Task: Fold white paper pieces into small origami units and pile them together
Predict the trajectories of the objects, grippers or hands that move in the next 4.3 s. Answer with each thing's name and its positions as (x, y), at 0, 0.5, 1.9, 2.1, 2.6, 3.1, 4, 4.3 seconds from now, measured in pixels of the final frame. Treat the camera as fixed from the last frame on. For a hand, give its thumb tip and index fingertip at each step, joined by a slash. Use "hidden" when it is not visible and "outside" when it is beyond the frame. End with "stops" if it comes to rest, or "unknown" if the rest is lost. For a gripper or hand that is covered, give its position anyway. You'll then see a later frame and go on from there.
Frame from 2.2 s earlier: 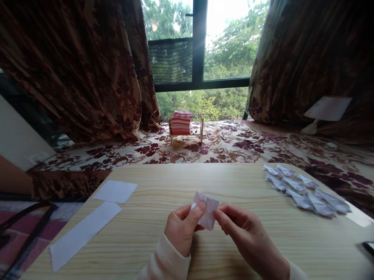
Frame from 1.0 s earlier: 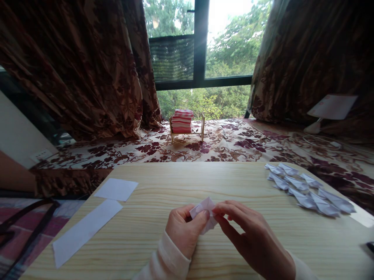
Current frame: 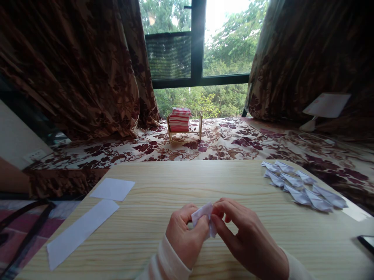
left hand: (209, 217)/(209, 234) (209, 214)/(212, 229) (208, 208)/(211, 213) (210, 211)/(213, 211) (207, 216)/(215, 220) (206, 214)/(211, 221) (206, 217)/(213, 222) (209, 212)/(212, 219)
right hand: (214, 217)/(215, 226) (210, 214)/(210, 222) (209, 216)/(213, 224) (220, 211)/(217, 211) (216, 217)/(215, 224) (215, 219)/(212, 226) (215, 220)/(211, 228) (215, 221)/(210, 224)

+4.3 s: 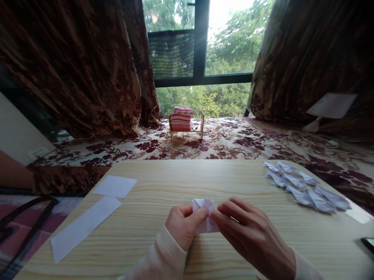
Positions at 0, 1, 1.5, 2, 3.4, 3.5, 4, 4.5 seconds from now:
small folded white paper square: (205, 214) (207, 214) (206, 210) (204, 212) (207, 214) (207, 215) (205, 212) (202, 207)
left hand: (211, 210)/(213, 217) (208, 213)/(213, 228) (211, 207)/(212, 212) (208, 206)/(207, 210) (212, 217)/(214, 228) (212, 217)/(214, 230) (207, 215)/(206, 226) (206, 209)/(208, 218)
right hand: (218, 220)/(212, 222) (211, 212)/(214, 229) (212, 211)/(216, 227) (220, 214)/(216, 198) (218, 212)/(214, 217) (218, 212)/(214, 218) (218, 208)/(216, 215) (219, 210)/(214, 214)

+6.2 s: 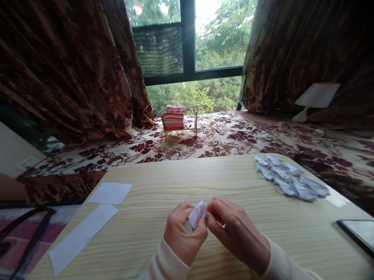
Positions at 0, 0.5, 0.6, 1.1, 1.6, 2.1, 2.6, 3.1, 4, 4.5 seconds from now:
left hand: (201, 216)/(205, 227) (199, 213)/(198, 226) (199, 212)/(199, 223) (204, 216)/(209, 223) (198, 206)/(200, 219) (194, 204)/(199, 219) (197, 209)/(202, 218) (196, 212)/(200, 222) stops
right hand: (208, 213)/(212, 224) (209, 207)/(212, 218) (212, 202)/(213, 216) (205, 213)/(210, 225) (209, 214)/(208, 212) (210, 214)/(208, 222) (210, 213)/(209, 222) (211, 217)/(204, 222) (208, 221)/(204, 228) (208, 218)/(201, 217)

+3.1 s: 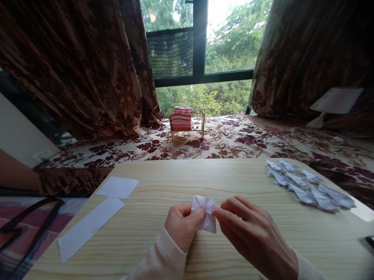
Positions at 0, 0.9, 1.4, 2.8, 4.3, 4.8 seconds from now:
left hand: (204, 211)/(209, 222) (207, 214)/(210, 225) (206, 213)/(210, 224) (209, 217)/(214, 224) (210, 206)/(212, 218) (202, 204)/(205, 220)
right hand: (222, 216)/(214, 222) (219, 220)/(214, 227) (218, 218)/(211, 216) (217, 219)/(214, 228) (217, 227)/(212, 227) (223, 203)/(217, 207)

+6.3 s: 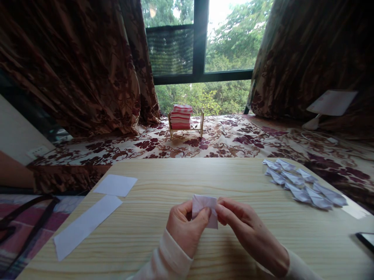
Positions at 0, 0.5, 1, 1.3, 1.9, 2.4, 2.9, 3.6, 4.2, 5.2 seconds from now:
small folded white paper square: (205, 211) (210, 213) (211, 206) (212, 207) (206, 208) (208, 217) (210, 221) (211, 217) (203, 211) (210, 204)
left hand: (212, 210)/(215, 213) (214, 208)/(219, 217) (218, 218)/(222, 224) (219, 220)/(221, 228) (207, 205)/(210, 206) (208, 212)/(205, 223) (209, 211)/(204, 225) (206, 207)/(204, 225) (206, 208)/(206, 207) (193, 211)/(202, 220)
right hand: (214, 207)/(220, 225) (219, 206)/(226, 222) (220, 200)/(229, 218) (218, 201)/(228, 219) (212, 206)/(218, 220) (211, 203)/(212, 212) (211, 202)/(215, 218) (209, 202)/(204, 200) (207, 205)/(203, 201) (225, 210)/(217, 208)

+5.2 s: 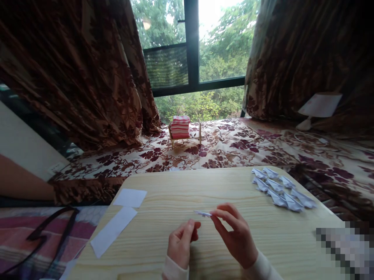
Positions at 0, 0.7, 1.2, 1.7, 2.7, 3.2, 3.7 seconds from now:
small folded white paper square: (204, 214) (202, 226) (197, 225) (194, 224) (197, 225) (199, 228) (201, 230)
left hand: (192, 219)/(199, 225) (196, 227)/(200, 243) (194, 229)/(197, 243) (195, 234)/(200, 249) (201, 235)/(203, 233) (194, 229)/(196, 234) (198, 227)/(198, 229)
right hand: (214, 217)/(209, 216) (207, 242)/(201, 245) (206, 243)/(201, 248) (205, 236)/(201, 241) (201, 232)/(200, 240) (204, 232)/(204, 243) (203, 236)/(202, 246)

